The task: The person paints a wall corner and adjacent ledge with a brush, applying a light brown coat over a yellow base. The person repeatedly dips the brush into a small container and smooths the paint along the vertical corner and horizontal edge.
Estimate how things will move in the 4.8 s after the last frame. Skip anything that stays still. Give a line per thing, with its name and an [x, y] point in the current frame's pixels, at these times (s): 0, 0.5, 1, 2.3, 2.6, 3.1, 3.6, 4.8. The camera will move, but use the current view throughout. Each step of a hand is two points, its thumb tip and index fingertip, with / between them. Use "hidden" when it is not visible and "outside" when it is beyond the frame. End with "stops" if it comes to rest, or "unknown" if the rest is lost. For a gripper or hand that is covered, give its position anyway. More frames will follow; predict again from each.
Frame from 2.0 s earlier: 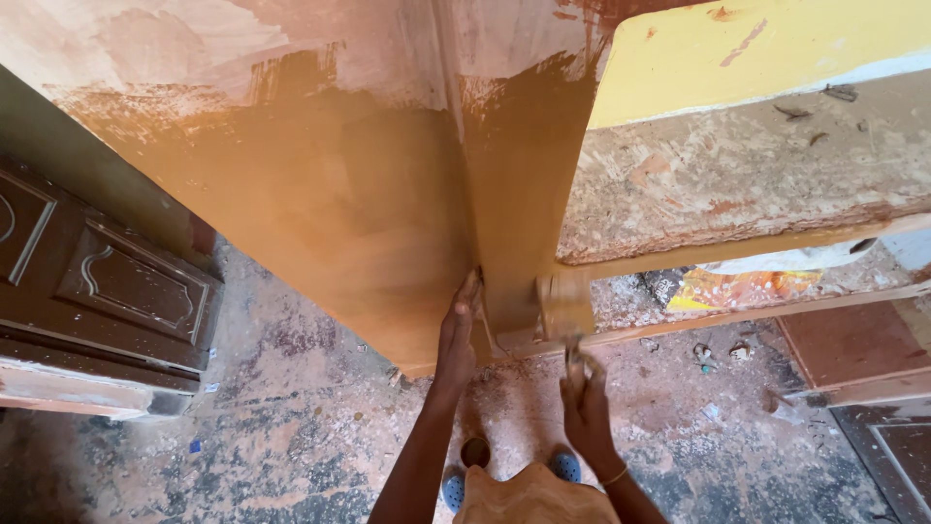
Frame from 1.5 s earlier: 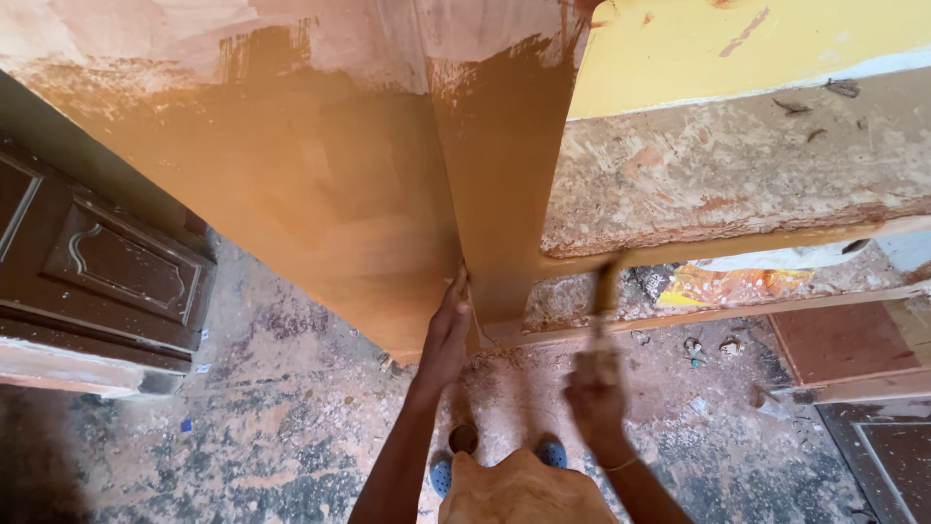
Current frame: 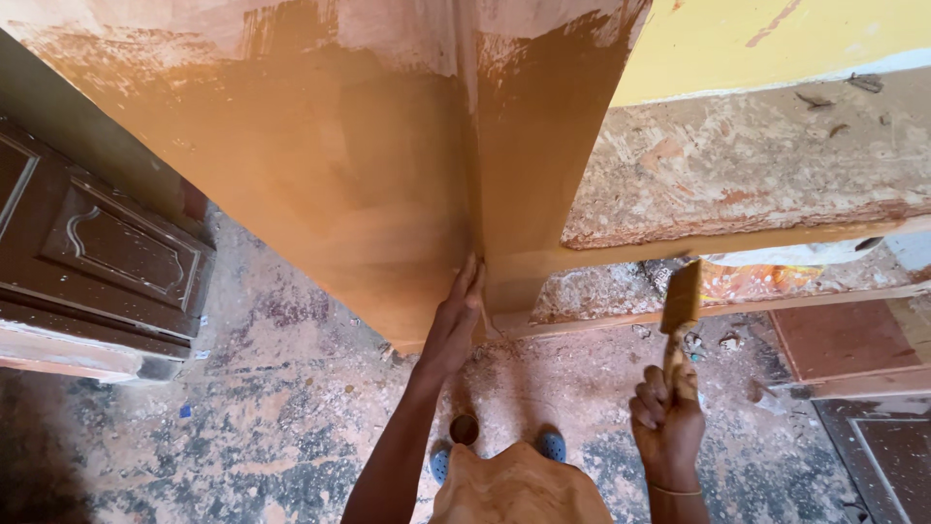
wide flat paintbrush: [678, 323] [534, 323] [629, 326] [520, 340] [539, 344] [585, 287] [645, 334] [688, 290]
left hand: [476, 298]/[470, 257] [426, 293]/[423, 254] [468, 288]/[472, 256] [463, 295]/[466, 264] [464, 296]/[471, 268] [468, 293]/[475, 267] stops
right hand: [684, 367]/[671, 346] [564, 363]/[540, 335] [644, 372]/[630, 348] [526, 375]/[528, 351] [546, 375]/[548, 361] [586, 349]/[584, 314] [647, 369]/[635, 355] [679, 333]/[672, 317]

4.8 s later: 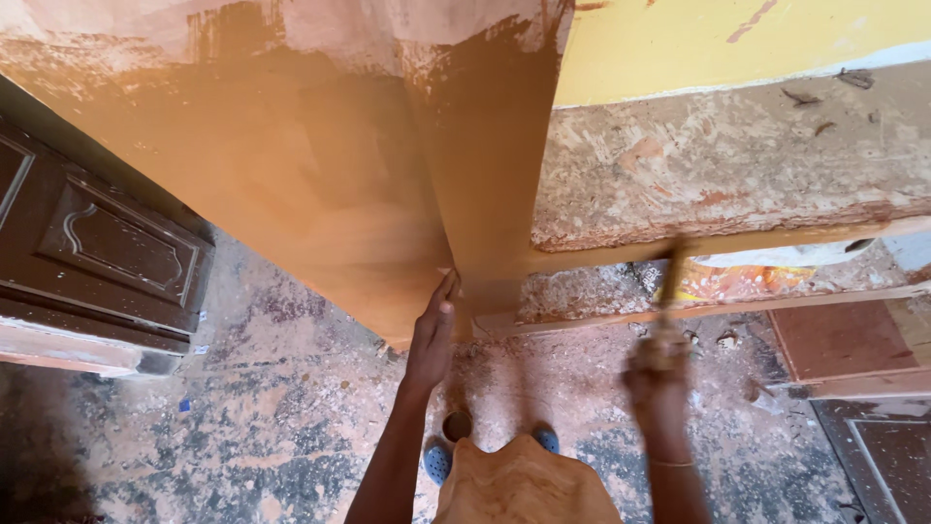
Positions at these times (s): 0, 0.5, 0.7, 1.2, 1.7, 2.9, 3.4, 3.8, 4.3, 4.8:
wide flat paintbrush: [666, 298] [691, 303] [824, 312] [577, 334] [744, 311] [525, 340] [602, 222] [499, 338] [572, 295] [544, 347]
right hand: [656, 342]/[650, 326] [711, 340]/[693, 327] [823, 338]/[807, 343] [613, 377]/[602, 357] [736, 361]/[732, 344] [535, 373]/[535, 357] [595, 334]/[606, 281] [504, 370]/[509, 353] [574, 372]/[580, 334] [544, 386]/[554, 365]

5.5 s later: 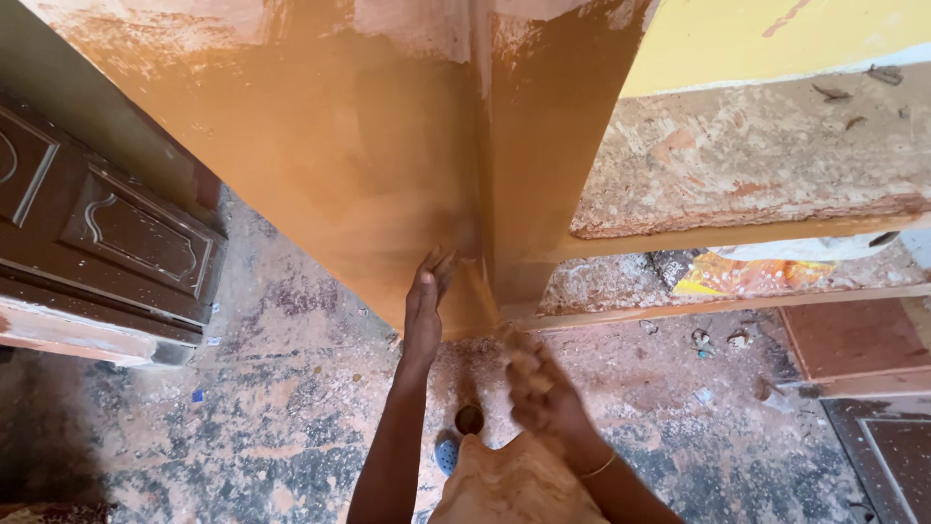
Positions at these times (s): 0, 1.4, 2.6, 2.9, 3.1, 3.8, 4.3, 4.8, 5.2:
wide flat paintbrush: [499, 323] [604, 292] [534, 313] [660, 291] [728, 300] [825, 299] [720, 281] [641, 297] [802, 283]
left hand: [425, 272]/[438, 248] [476, 288]/[480, 259] [465, 280]/[474, 256] [461, 278]/[469, 254] [467, 281]/[473, 256] [478, 284]/[475, 257] [487, 286]/[473, 258] [494, 286]/[478, 259] [497, 287]/[477, 258]
right hand: [535, 360]/[519, 338] [602, 357]/[604, 329] [558, 361]/[548, 341] [670, 331]/[651, 316] [713, 329]/[701, 316] [808, 322]/[792, 317] [733, 327]/[723, 302] [662, 343]/[653, 328] [804, 318]/[790, 300]

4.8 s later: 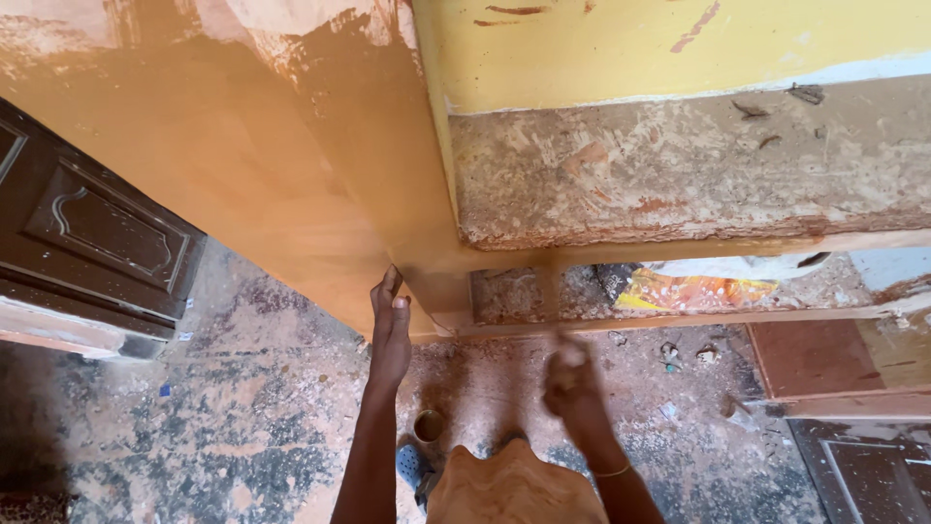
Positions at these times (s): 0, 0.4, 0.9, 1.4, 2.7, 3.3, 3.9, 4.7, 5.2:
wide flat paintbrush: [553, 313] [707, 307] [486, 338] [593, 307] [453, 313] [416, 336] [517, 321] [438, 348] [504, 340]
left hand: [400, 296]/[393, 268] [402, 296]/[392, 267] [399, 297]/[393, 265] [398, 297]/[397, 267] [317, 284]/[327, 253] [352, 288]/[360, 258] [360, 292]/[369, 263] [373, 295]/[382, 264] [376, 292]/[385, 262]
right hand: [570, 361]/[563, 344] [706, 342]/[695, 323] [516, 381]/[518, 351] [597, 350]/[576, 330] [473, 359]/[458, 340] [424, 368]/[419, 362] [503, 361]/[512, 347] [446, 381]/[449, 364] [486, 365]/[496, 351]

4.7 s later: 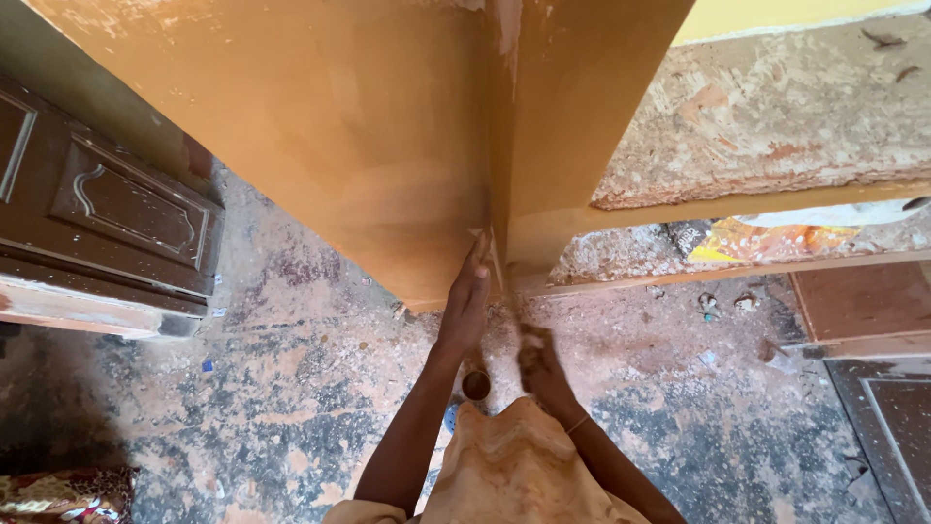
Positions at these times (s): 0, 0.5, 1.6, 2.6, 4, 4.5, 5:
wide flat paintbrush: [519, 317] [586, 305] [606, 277] [647, 255] [810, 214] [598, 235] [640, 202]
left hand: [482, 268]/[481, 235] [487, 265]/[485, 233] [449, 242]/[451, 207] [429, 250]/[435, 211] [434, 253]/[437, 216] [441, 262]/[445, 226] [476, 261]/[479, 227]
right hand: [533, 350]/[532, 333] [571, 331]/[577, 316] [614, 330]/[610, 302] [643, 312]/[621, 291] [757, 301]/[756, 262] [624, 315]/[605, 262] [612, 294]/[608, 269]

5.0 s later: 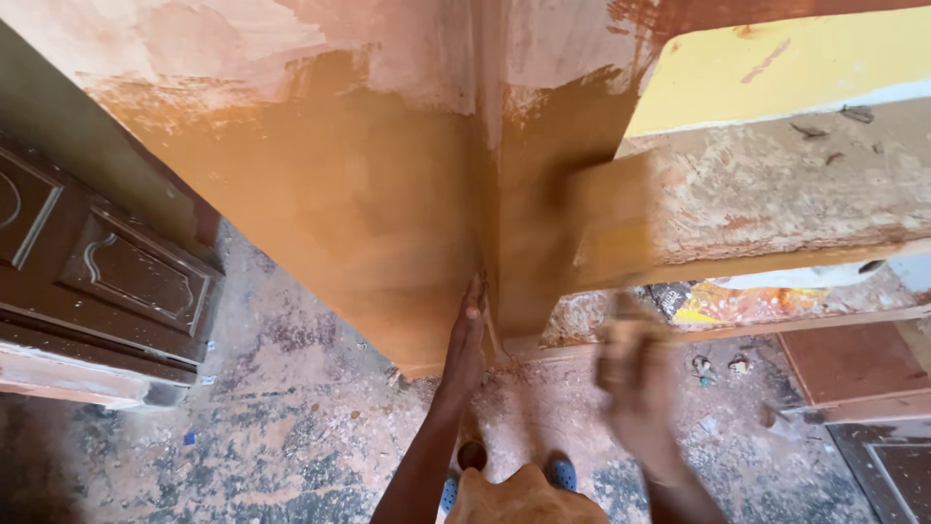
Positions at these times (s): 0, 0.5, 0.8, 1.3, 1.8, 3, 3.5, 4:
wide flat paintbrush: [618, 255] [550, 367] [638, 290] [535, 322] [575, 336] [617, 327] [617, 324] [579, 336]
left hand: [472, 309]/[476, 278] [467, 316]/[471, 285] [470, 316]/[473, 284] [467, 317]/[468, 286] [475, 321]/[478, 291] [472, 318]/[471, 291] [451, 320]/[439, 283] [478, 323]/[470, 290]
right hand: [598, 338]/[594, 315] [556, 399]/[559, 380] [645, 370]/[638, 344] [540, 367]/[533, 361] [592, 394]/[585, 360] [613, 383]/[610, 367] [636, 379]/[629, 356] [606, 386]/[596, 372]

